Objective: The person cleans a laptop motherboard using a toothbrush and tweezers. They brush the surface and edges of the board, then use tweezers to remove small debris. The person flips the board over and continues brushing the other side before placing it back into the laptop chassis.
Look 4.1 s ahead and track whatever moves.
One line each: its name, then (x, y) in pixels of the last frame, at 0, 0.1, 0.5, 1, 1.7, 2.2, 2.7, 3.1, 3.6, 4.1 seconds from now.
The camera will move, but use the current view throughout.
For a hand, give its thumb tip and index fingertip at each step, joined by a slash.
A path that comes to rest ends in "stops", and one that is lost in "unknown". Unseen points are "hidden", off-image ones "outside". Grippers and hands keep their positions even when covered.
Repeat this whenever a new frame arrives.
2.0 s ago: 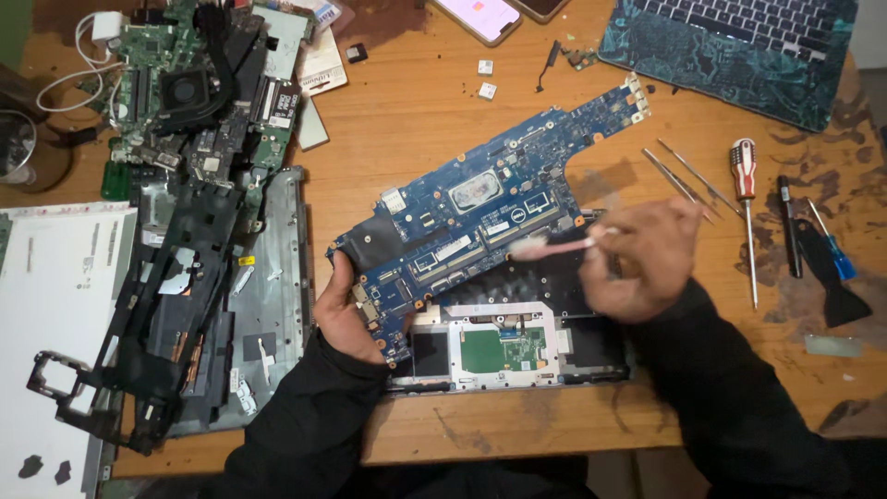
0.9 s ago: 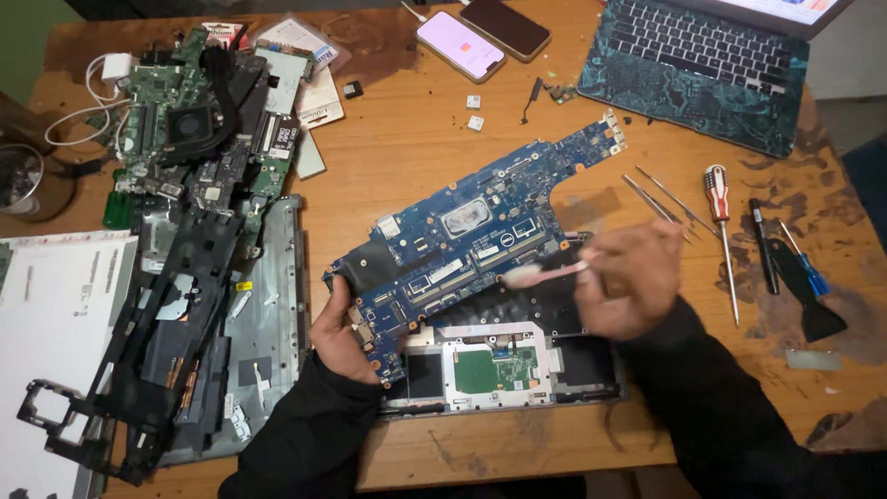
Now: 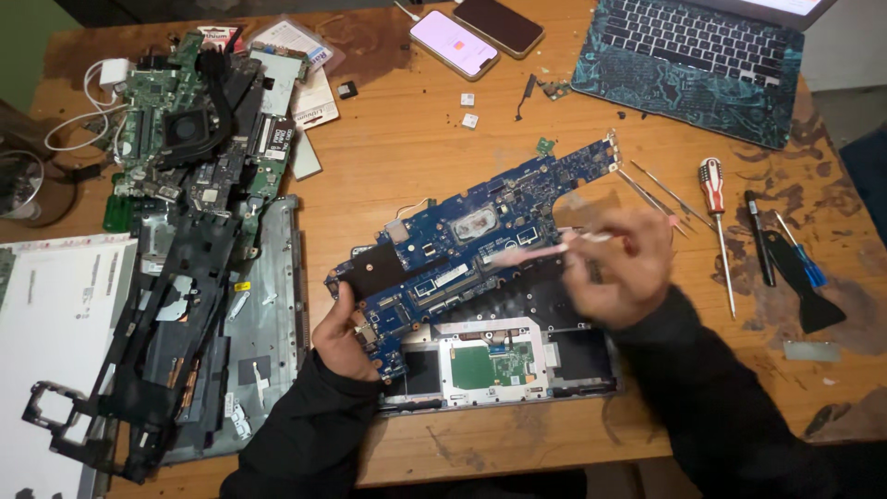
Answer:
blue laptop motherboard: (468, 244) (466, 244) (473, 248) (480, 251) (483, 252) (472, 249) (465, 243) (447, 232) stops
pink toothbrush: (579, 243) (607, 228) (586, 246) (541, 263) (512, 282) (502, 286) (508, 276) (545, 265) (532, 265) (599, 222)
left hand: (339, 284)/(381, 264) (339, 283)/(381, 262) (343, 285)/(388, 265) (352, 287)/(398, 270) (359, 283)/(407, 267) (353, 282)/(408, 267) (345, 281)/(390, 264) (330, 278)/(373, 254) stops
right hand: (582, 254)/(577, 241) (602, 235)/(600, 222) (583, 256)/(576, 242) (542, 277)/(522, 262) (523, 288)/(497, 276) (523, 294)/(489, 285) (529, 287)/(499, 277) (551, 269)/(535, 264) (549, 284)/(521, 265) (612, 233)/(588, 222)

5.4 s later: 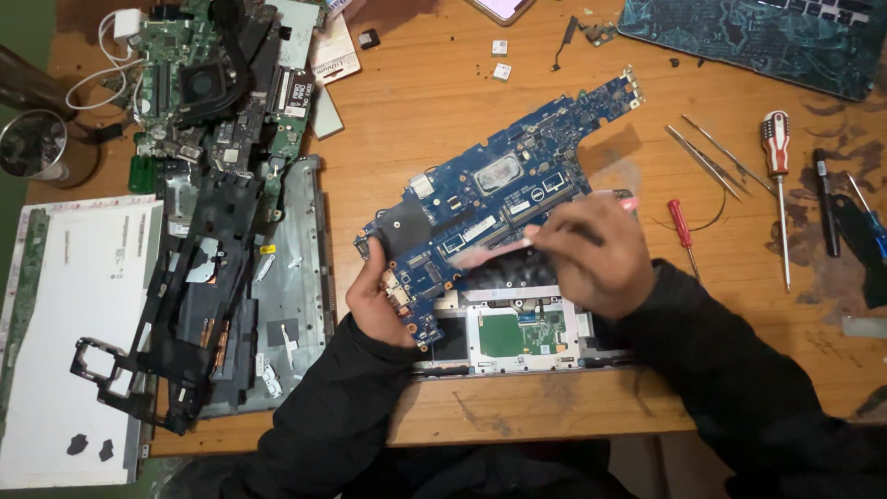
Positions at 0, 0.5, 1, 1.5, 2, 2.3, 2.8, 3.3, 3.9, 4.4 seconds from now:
blue laptop motherboard: (495, 197) (500, 200) (512, 206) (523, 212) (518, 210) (517, 211) (494, 198) (496, 200) (527, 213) (500, 195)
pink toothbrush: (543, 237) (519, 256) (528, 258) (521, 253) (526, 251) (531, 248) (514, 267) (516, 266) (519, 259) (561, 240)
left hand: (371, 238)/(424, 219) (379, 241)/(433, 222) (386, 242)/(443, 224) (399, 246)/(450, 229) (395, 245)/(446, 228) (392, 246)/(447, 229) (369, 234)/(430, 212) (375, 238)/(431, 219) (401, 243)/(449, 227) (369, 237)/(417, 217)
right hand: (552, 242)/(529, 233) (527, 268)/(497, 251) (523, 271)/(506, 256) (526, 269)/(509, 251) (528, 267)/(511, 251) (528, 256)/(515, 246) (520, 275)/(501, 264) (519, 279)/(496, 270) (522, 268)/(505, 257) (557, 247)/(548, 232)

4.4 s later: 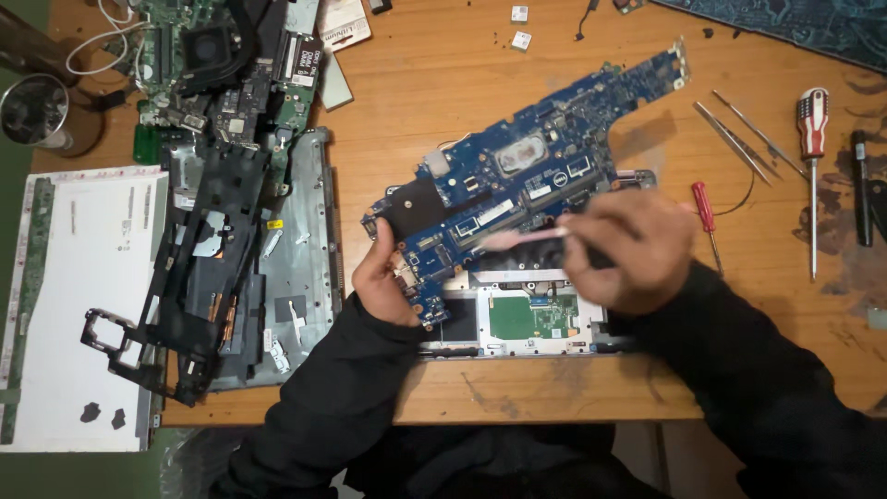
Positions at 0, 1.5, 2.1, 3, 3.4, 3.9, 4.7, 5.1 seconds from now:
blue laptop motherboard: (516, 180) (526, 194) (522, 190) (528, 195) (523, 198) (523, 198) (529, 197) (489, 175)
pink toothbrush: (579, 229) (562, 219) (654, 183) (693, 137) (743, 134) (721, 142) (675, 151) (716, 194)
left hand: (379, 220)/(429, 201) (391, 226)/(437, 208) (381, 224)/(426, 206) (388, 227)/(434, 211) (381, 227)/(424, 208) (379, 228)/(422, 207) (385, 229)/(431, 210) (348, 223)/(393, 195)
right hand: (575, 236)/(567, 221) (564, 235)/(551, 219) (650, 197)/(652, 187) (682, 149)/(686, 144) (733, 143)/(739, 133) (719, 148)/(725, 139) (690, 155)/(697, 149) outside

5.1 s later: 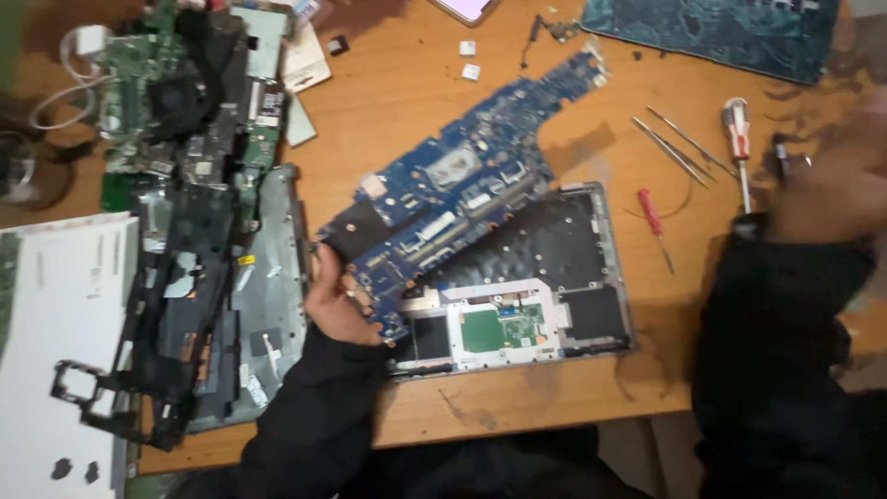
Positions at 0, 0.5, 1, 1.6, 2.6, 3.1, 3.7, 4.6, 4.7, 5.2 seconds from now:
blue laptop motherboard: (452, 191) (355, 174) (224, 263) outside (557, 186) (548, 198) (494, 243) (487, 248) (486, 248) (482, 242)
pink toothbrush: (665, 193) (710, 230) (713, 243) stops
left hand: (319, 247)/(362, 217) (242, 265)/(285, 208) outside outside/(3, 305) (438, 342)/(427, 298) (481, 380)/(464, 329) (488, 384)/(473, 329) (490, 384)/(477, 328) (491, 382)/(476, 327) (432, 352)/(414, 322)
right hand: (818, 133)/(820, 114) (716, 240)/(733, 235) (768, 224)/(779, 209) (628, 257)/(591, 223) (609, 186)/(599, 188) (602, 196)/(594, 186) (538, 233)/(534, 217) (528, 232)/(520, 234) (525, 231)/(518, 237) (521, 225)/(515, 243)

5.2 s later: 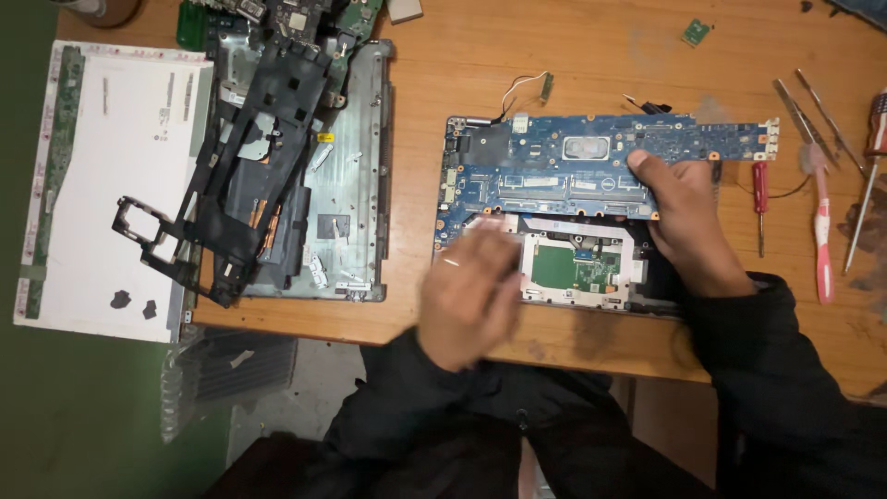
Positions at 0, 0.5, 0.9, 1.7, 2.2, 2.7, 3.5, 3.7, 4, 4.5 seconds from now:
left hand: (520, 273)/(508, 238) (513, 265)/(539, 233) (521, 244)/(536, 219) (522, 243)/(532, 225) (539, 231)/(535, 217) (550, 240)/(541, 197) (603, 217)/(606, 141) (602, 216)/(603, 147) (613, 231)/(613, 165) (534, 180)/(534, 173)
right hand: (637, 157)/(620, 175) (639, 158)/(622, 171) (640, 159)/(622, 169) (691, 188)/(708, 220) (730, 169)/(739, 154) (724, 167)/(724, 151) (717, 182)/(721, 148) (721, 170)/(730, 136) (733, 146)/(732, 133) (723, 136)/(724, 127)

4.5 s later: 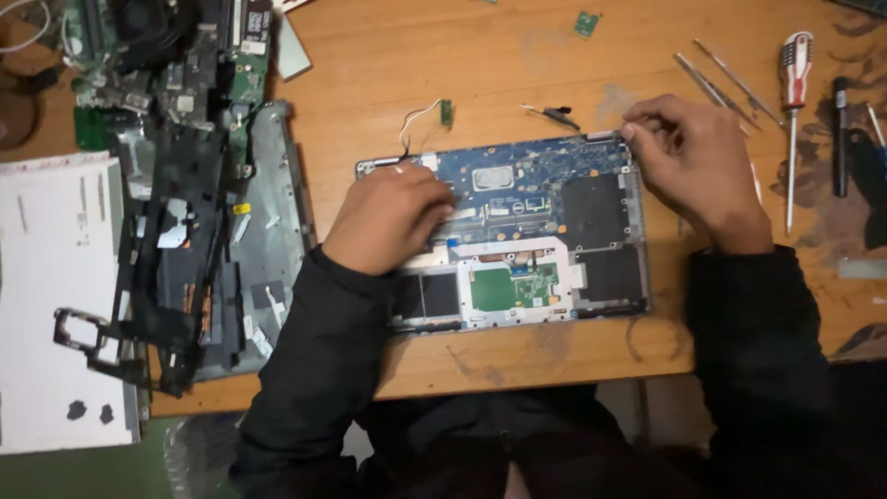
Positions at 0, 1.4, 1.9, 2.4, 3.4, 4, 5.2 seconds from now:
white ribbon cable with blue tip: (510, 245) (489, 249) stops
left hand: (447, 210)/(446, 202) (440, 245)/(447, 238) (439, 239)/(447, 234) (439, 240)/(446, 231) (447, 239)/(446, 232) (445, 238)/(443, 230) (429, 229)/(424, 223)
right hand: (630, 126)/(631, 115) (459, 257)/(461, 247) (455, 253)/(459, 238) (453, 257)/(465, 252) (454, 258)/(463, 249) (455, 258)/(465, 247) (455, 256)/(455, 238)

